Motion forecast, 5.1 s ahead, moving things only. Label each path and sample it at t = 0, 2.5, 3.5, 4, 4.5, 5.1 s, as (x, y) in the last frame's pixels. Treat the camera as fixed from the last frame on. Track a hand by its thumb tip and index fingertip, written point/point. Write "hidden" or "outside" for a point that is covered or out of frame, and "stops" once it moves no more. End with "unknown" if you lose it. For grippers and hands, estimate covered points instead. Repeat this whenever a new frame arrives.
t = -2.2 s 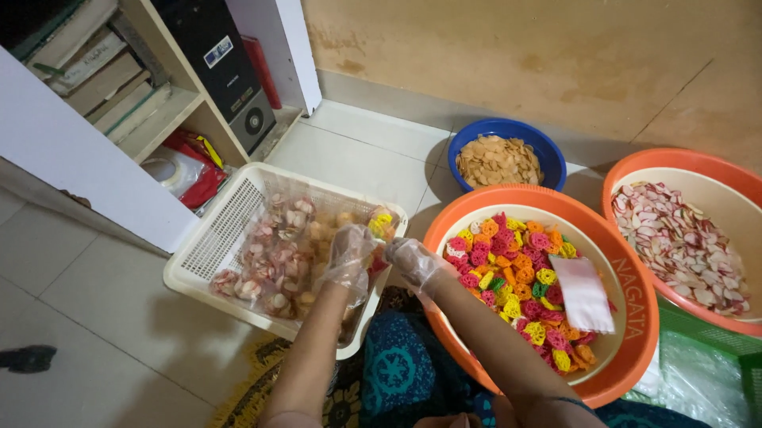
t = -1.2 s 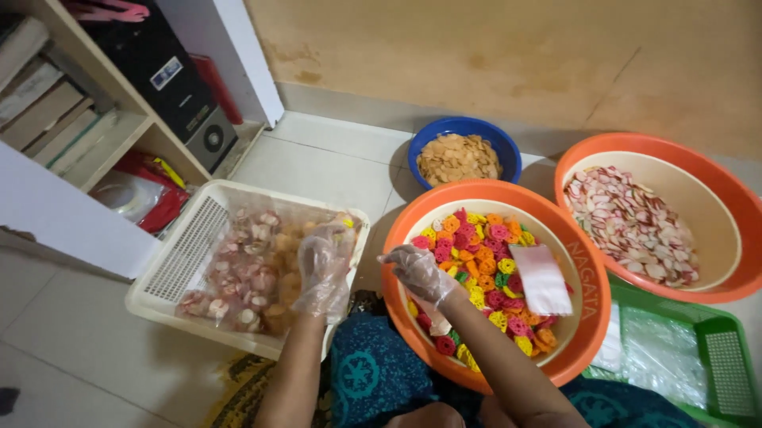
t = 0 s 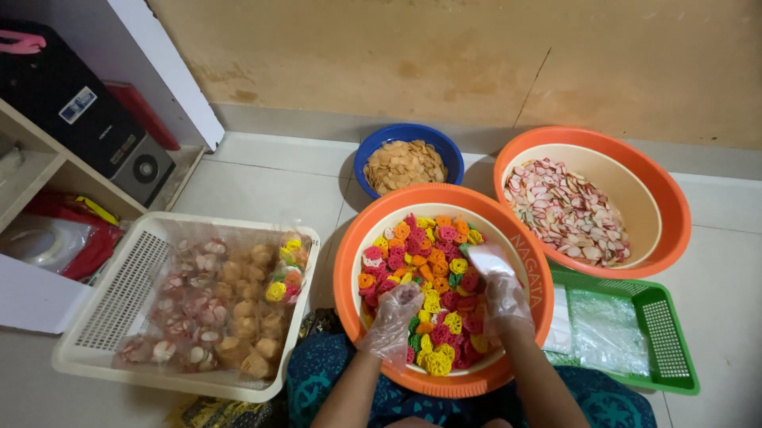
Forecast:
stack of empty plastic bags: (492, 266) (487, 259) (489, 266) (499, 277) (506, 295) (506, 295)
left hand: (430, 292)/(418, 288) (449, 291)/(468, 277) (447, 287)/(466, 272) (452, 279)/(458, 268) (432, 275)/(437, 265) (423, 282)/(420, 279)
right hand: (483, 294)/(488, 287) (490, 339)/(491, 290) (500, 277)/(504, 277) (498, 259)/(494, 263) (447, 276)/(451, 286) (442, 285)/(447, 283)

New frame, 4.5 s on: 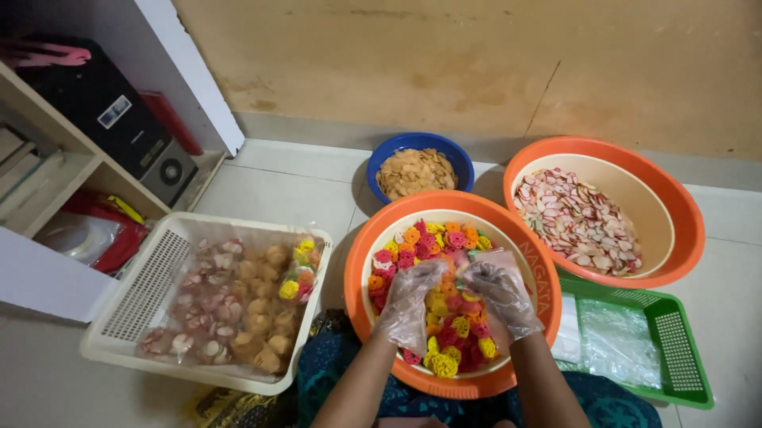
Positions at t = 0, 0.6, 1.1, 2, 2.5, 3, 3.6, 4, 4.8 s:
single clear plastic bag: (451, 285) (449, 296) (445, 299) (444, 296) (441, 295) stops
left hand: (439, 273)/(444, 264) (430, 281)/(427, 279) (435, 287)/(433, 293) (408, 289)/(421, 285) (423, 282)/(424, 290) (430, 274)/(430, 286) (451, 285)/(437, 277) (419, 274)/(419, 270) (428, 277)/(423, 290)
right hand: (454, 274)/(457, 285) (448, 281)/(453, 280) (440, 280)/(435, 281) (450, 274)/(448, 276) (435, 275)/(432, 281) (436, 273)/(436, 269) (440, 273)/(439, 269) (446, 278)/(443, 274) (439, 274)/(433, 271)

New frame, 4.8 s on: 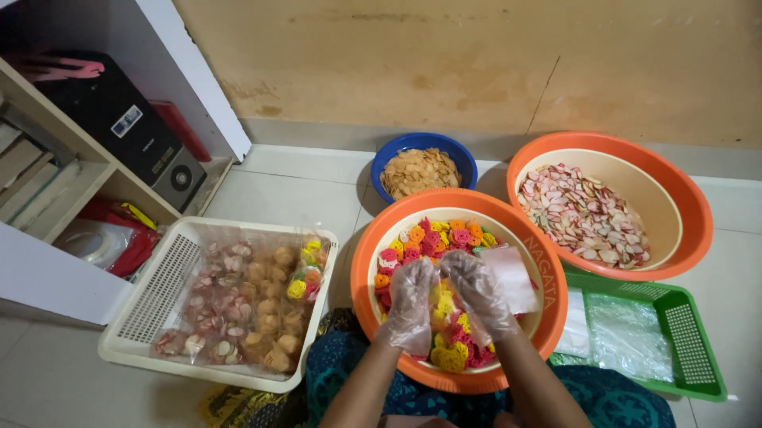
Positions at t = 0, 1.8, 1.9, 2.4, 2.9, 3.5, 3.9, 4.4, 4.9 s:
single clear plastic bag: (441, 289) (433, 288) (434, 288) (432, 288) (418, 280) (418, 279) (429, 283) (431, 283) (416, 272)
yellow flower-shaped cracker: hidden hidden hidden hidden hidden (473, 270) (430, 277) (432, 282) (414, 286)
left hand: (433, 276)/(428, 288) (437, 280)/(431, 277) (427, 282)/(430, 280) (421, 285)/(429, 288) (404, 268)/(413, 266) (406, 272)/(410, 263) (426, 282)/(432, 264) (422, 271)/(432, 263) (382, 271)/(378, 266)
right hand: (443, 270)/(437, 267) (435, 276)/(439, 275) (434, 276)/(435, 275) (435, 260)/(435, 265) (442, 320)/(440, 289) (469, 273)/(462, 266) (427, 281)/(427, 261) (440, 298)/(445, 287) (430, 274)/(434, 268)

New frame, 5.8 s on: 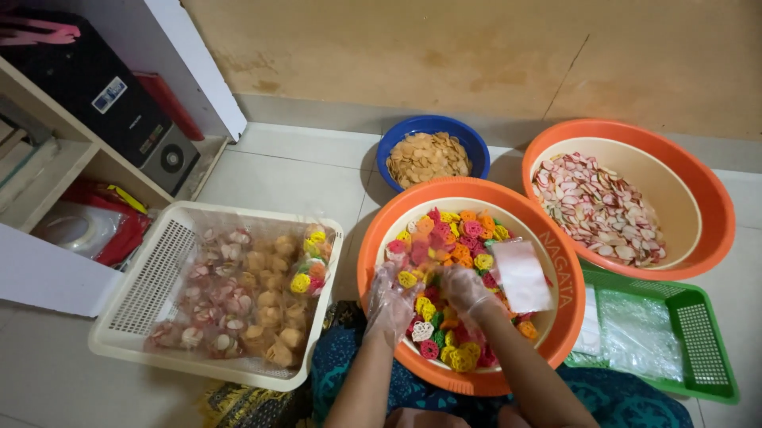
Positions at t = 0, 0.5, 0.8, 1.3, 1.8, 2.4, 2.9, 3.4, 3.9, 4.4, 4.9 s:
green flower-shaped cracker: hidden hidden hidden (443, 240) (409, 284) (405, 282) (406, 284) (409, 287) (415, 288) (414, 296) (416, 297)
yellow flower-shaped cracker: hidden hidden hidden hidden hidden hidden hidden (435, 255) (416, 270) (409, 278) (410, 284)
left hand: (385, 270)/(390, 266) (387, 268)/(395, 269) (385, 268)/(392, 267) (386, 268)/(395, 270) (391, 263)/(398, 264) (392, 264)/(396, 264) (397, 263)/(398, 265) (394, 268)/(401, 267) (401, 270)/(411, 272) (410, 278)/(409, 261) (419, 287)/(414, 258)
right hand: (449, 280)/(448, 277) (437, 300)/(435, 290) (432, 282)/(437, 284) (435, 263)/(431, 249) (423, 265)/(422, 247) (457, 260)/(464, 256) (453, 267)/(451, 273) (430, 274)/(424, 271) (434, 276)/(428, 257) (436, 258)/(440, 250) (429, 271)/(431, 272)

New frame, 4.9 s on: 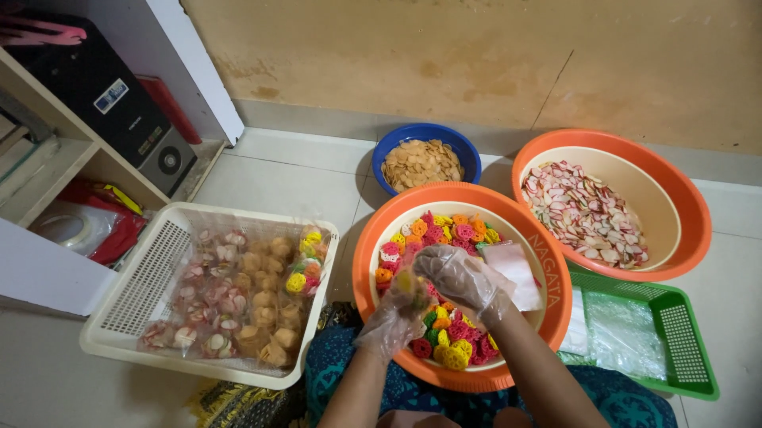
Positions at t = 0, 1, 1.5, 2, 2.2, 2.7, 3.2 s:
yellow flower-shaped cracker: (406, 281) (410, 274) (391, 267) (397, 269) (401, 272) (408, 276) (409, 277)
yellow flower-shaped cracker: hidden hidden hidden hidden (455, 264) (432, 249) (435, 257)
left hand: (415, 283)/(410, 256) (408, 285)/(403, 268) (393, 272)/(385, 266) (405, 279)/(396, 258) (411, 281)/(400, 260) (414, 288)/(408, 265) (413, 285)/(410, 266)
right hand: (424, 271)/(425, 272) (447, 244)/(448, 240) (436, 270)/(434, 274) (418, 308)/(421, 304) (449, 269)/(448, 265) (431, 243)/(442, 245) (441, 251)/(443, 249)

